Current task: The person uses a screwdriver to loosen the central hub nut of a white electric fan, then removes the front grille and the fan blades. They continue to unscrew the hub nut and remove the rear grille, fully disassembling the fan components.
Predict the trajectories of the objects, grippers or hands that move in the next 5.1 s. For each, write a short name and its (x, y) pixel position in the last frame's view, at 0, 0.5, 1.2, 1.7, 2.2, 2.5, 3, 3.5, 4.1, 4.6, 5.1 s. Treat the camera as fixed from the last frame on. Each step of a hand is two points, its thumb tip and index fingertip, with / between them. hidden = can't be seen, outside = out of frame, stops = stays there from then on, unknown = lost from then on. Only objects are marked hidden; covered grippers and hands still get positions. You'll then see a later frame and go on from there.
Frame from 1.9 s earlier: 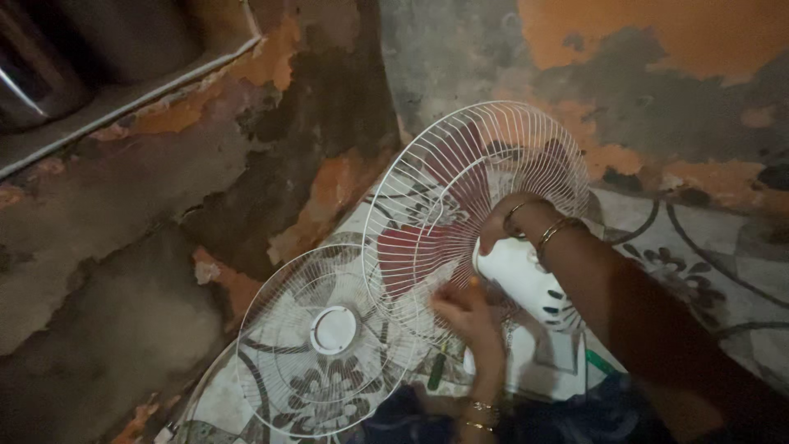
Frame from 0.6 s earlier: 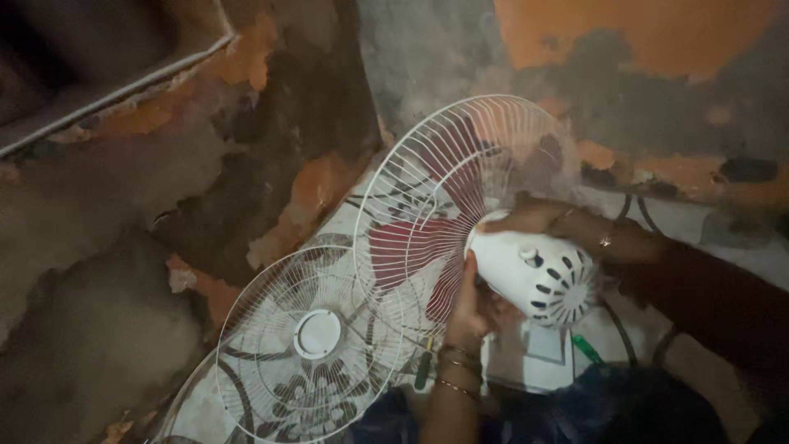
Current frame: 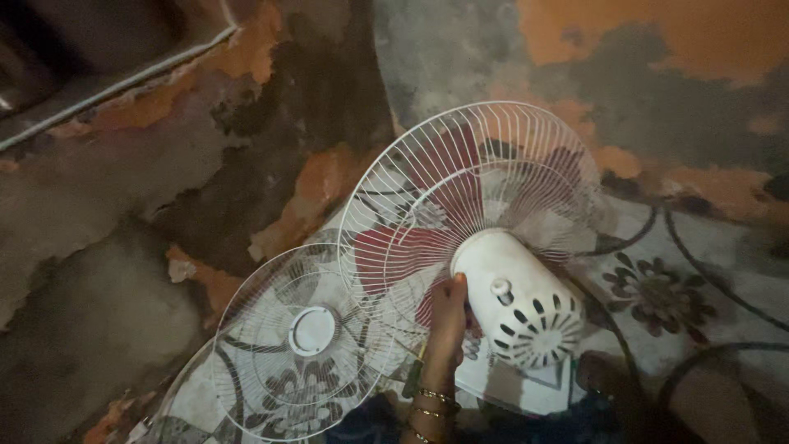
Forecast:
white table fan with red blades: (481, 252) (488, 248) (489, 254) (489, 245) (479, 239) (479, 239) (481, 244) (477, 241) (486, 246) (500, 250) (487, 253)
large green-handled screwdriver: hidden hidden (506, 211) (532, 208) (539, 206) (537, 213) (586, 237) (580, 197) (567, 167) (588, 316) (549, 215)
left hand: (460, 274)/(467, 288) (451, 271)/(450, 267) (468, 267)/(459, 255) (467, 247)/(470, 231) (508, 236)/(512, 229) (515, 266)/(497, 247) (560, 326)/(520, 263) (549, 327)/(518, 276) (539, 341)/(520, 278) (534, 347)/(511, 265) (547, 332)/(509, 263)
right hand: (581, 210)/(575, 223) (585, 196)/(585, 196) (518, 179)/(524, 159) (542, 196)/(549, 180) (520, 181)/(526, 196) (508, 192)/(512, 196) (637, 226)/(617, 233) (629, 145)/(614, 170) (580, 95)/(581, 115) (590, 326)/(582, 324) (524, 183)/(528, 213)

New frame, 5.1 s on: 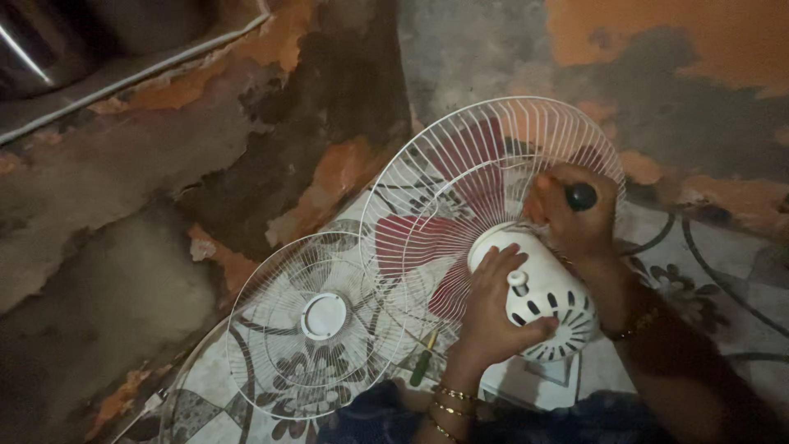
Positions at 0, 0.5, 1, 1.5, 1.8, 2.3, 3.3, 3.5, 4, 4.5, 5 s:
white table fan with red blades: (499, 244) (496, 243) (490, 245) (497, 244) (500, 244) (503, 240) (514, 244) (520, 236) (514, 235) (525, 232) (518, 238)
large green-handled screwdriver: (562, 205) (585, 215) (515, 164) (597, 250) (571, 260) (551, 191) (625, 252) (622, 262) (593, 191) (608, 325) (636, 296)
left hand: (552, 323)/(520, 255) (551, 326)/(526, 260) (551, 329)/(523, 262) (552, 334)/(523, 263) (555, 338)/(524, 263) (552, 329)/(523, 262) (585, 314)/(537, 257) (590, 326)/(547, 257) (558, 346)/(537, 258) (520, 345)/(530, 259) (488, 277)/(481, 264)
right hand: (540, 176)/(542, 205) (631, 172)/(620, 208) (497, 102)/(503, 115) (633, 250)/(610, 265) (587, 262)/(575, 268) (553, 140)/(561, 160) (679, 256)/(621, 251) (670, 275)/(618, 257) (654, 122)/(623, 158) (699, 334)/(643, 322) (710, 280)/(661, 289)

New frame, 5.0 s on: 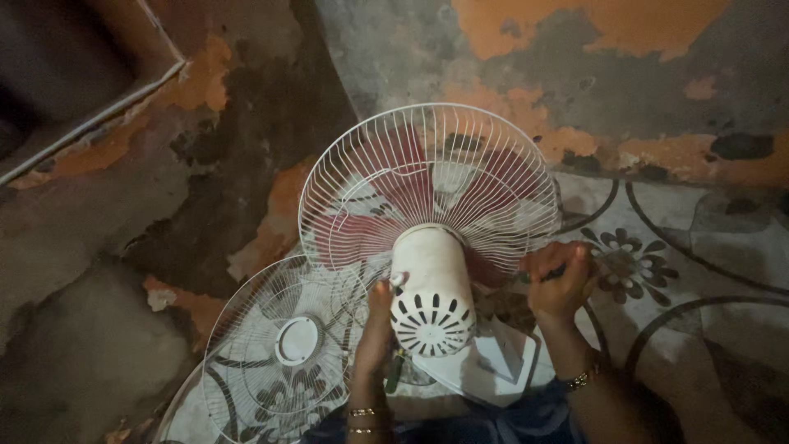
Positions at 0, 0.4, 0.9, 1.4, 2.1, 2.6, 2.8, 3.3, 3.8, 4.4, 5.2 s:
white table fan with red blades: (427, 241) (416, 251) (422, 246) (443, 241) (441, 239) (425, 245) (431, 241) (426, 240) (428, 244) stops
large green-handled screwdriver: (534, 276) (511, 315) (555, 281) (534, 282) (535, 242) (553, 259) (533, 233) (512, 213) (497, 207) (455, 225) (433, 183)
left hand: (391, 283)/(402, 271) (395, 301)/(433, 285) (363, 307)/(378, 282) (492, 325)/(432, 276) (465, 330)/(419, 284) (485, 326)/(427, 302) (496, 326)/(436, 292) (488, 322)/(445, 281) (488, 325)/(448, 283) (486, 321)/(449, 283) (493, 334)/(453, 285)
right hand: (588, 251)/(556, 266) (545, 301)/(525, 309) (604, 261)/(576, 277) (582, 293)/(539, 284) (596, 205)/(565, 225) (644, 244)/(585, 255) (623, 220)/(567, 228) (583, 176)/(538, 199) (544, 154)/(513, 186) (467, 207)/(452, 233) (432, 113)/(434, 150)

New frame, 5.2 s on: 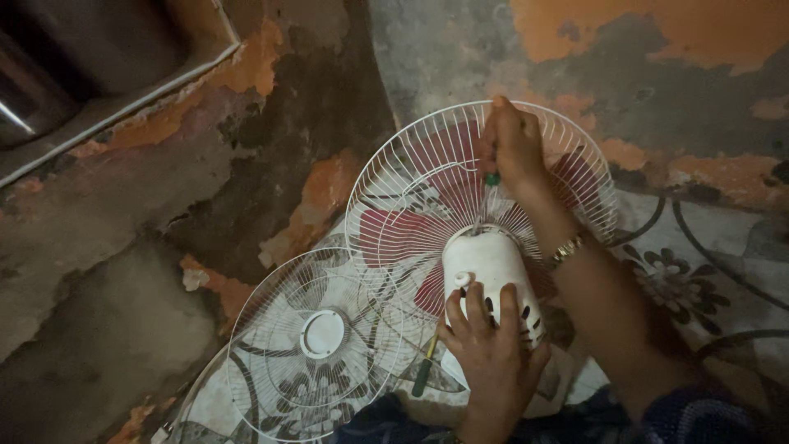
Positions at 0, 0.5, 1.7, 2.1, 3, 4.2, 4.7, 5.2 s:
large green-handled screwdriver: (492, 176) (519, 211) (528, 207) (540, 260) (460, 168) (507, 251) (497, 226) (470, 204)
left hand: (546, 341)/(510, 285) (553, 328)/(506, 287) (483, 299)/(527, 293) (482, 295)/(523, 292) (488, 300)/(522, 295) (486, 297)/(530, 297) (487, 296)/(528, 297) (488, 290)/(524, 291)
right hand: (502, 101)/(498, 141) (561, 181)/(529, 199) (570, 160)/(541, 192) (601, 252)/(556, 264) (447, 88)/(450, 125) (543, 259)/(528, 267) (516, 207)/(512, 231) (469, 186)/(484, 208)

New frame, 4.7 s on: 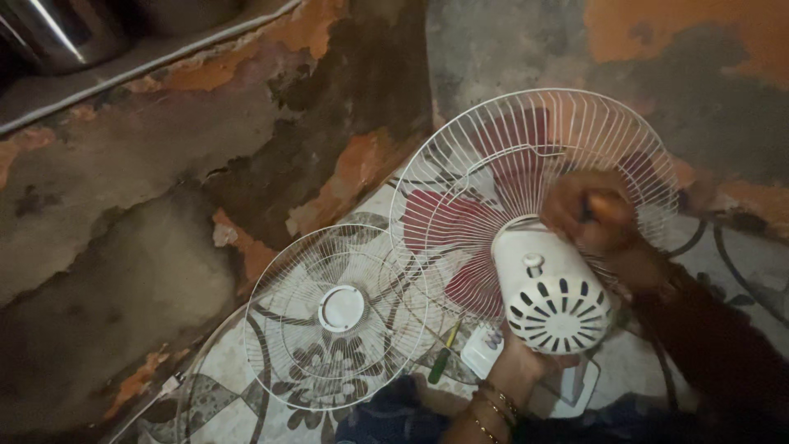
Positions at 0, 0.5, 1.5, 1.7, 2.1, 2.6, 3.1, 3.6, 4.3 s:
large green-handled screwdriver: (570, 216) (541, 191) (582, 239) (556, 195) (531, 251) (498, 208) (533, 205) (586, 173) (576, 244)
left hand: (526, 289)/(570, 294) (528, 282)/(569, 287) (521, 284)/(570, 292) (524, 285)/(572, 290) (521, 290)/(565, 297) (526, 289)/(564, 289) (530, 275)/(576, 278) (526, 297)/(578, 300) (487, 285)/(483, 276)
right hand: (597, 198)/(583, 223) (544, 172)/(552, 197) (625, 245)/(606, 254) (573, 166)/(571, 193) (516, 269)/(525, 264) (478, 203)/(497, 211) (528, 195)/(539, 211) (594, 138)/(588, 177) (547, 247)/(554, 245)

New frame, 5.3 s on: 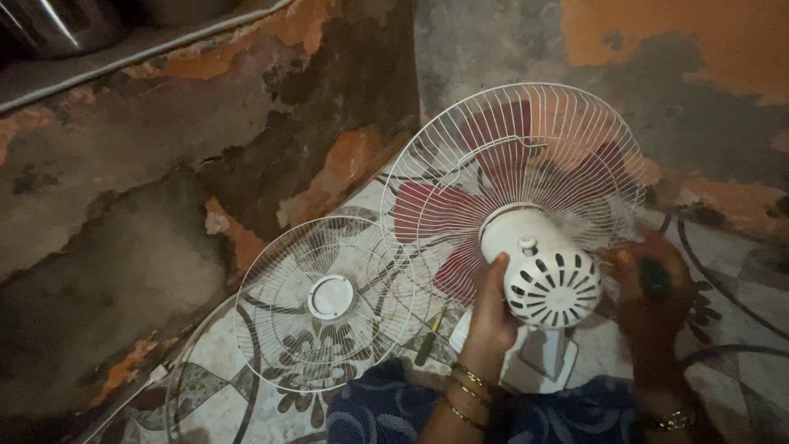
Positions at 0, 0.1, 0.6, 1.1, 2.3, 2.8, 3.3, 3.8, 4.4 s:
large green-handled screwdriver: (646, 274) (638, 275) (633, 271) (626, 269) (596, 315) (598, 338) (611, 305) (570, 308) (570, 310)
left hand: (501, 258)/(515, 256) (493, 253)/(513, 256) (515, 245)/(516, 237) (515, 251)/(518, 241) (497, 286)/(522, 279) (477, 233)/(511, 226) (492, 231)/(526, 232) (472, 245)/(449, 249) (389, 236)/(394, 236)
right hand: (623, 255)/(633, 241) (610, 257)/(614, 253) (604, 250)/(598, 246) (592, 267)/(592, 251) (578, 304)/(584, 292) (581, 275)/(569, 276) (594, 244)/(576, 262) (525, 322)/(594, 262) (529, 323)/(585, 251)

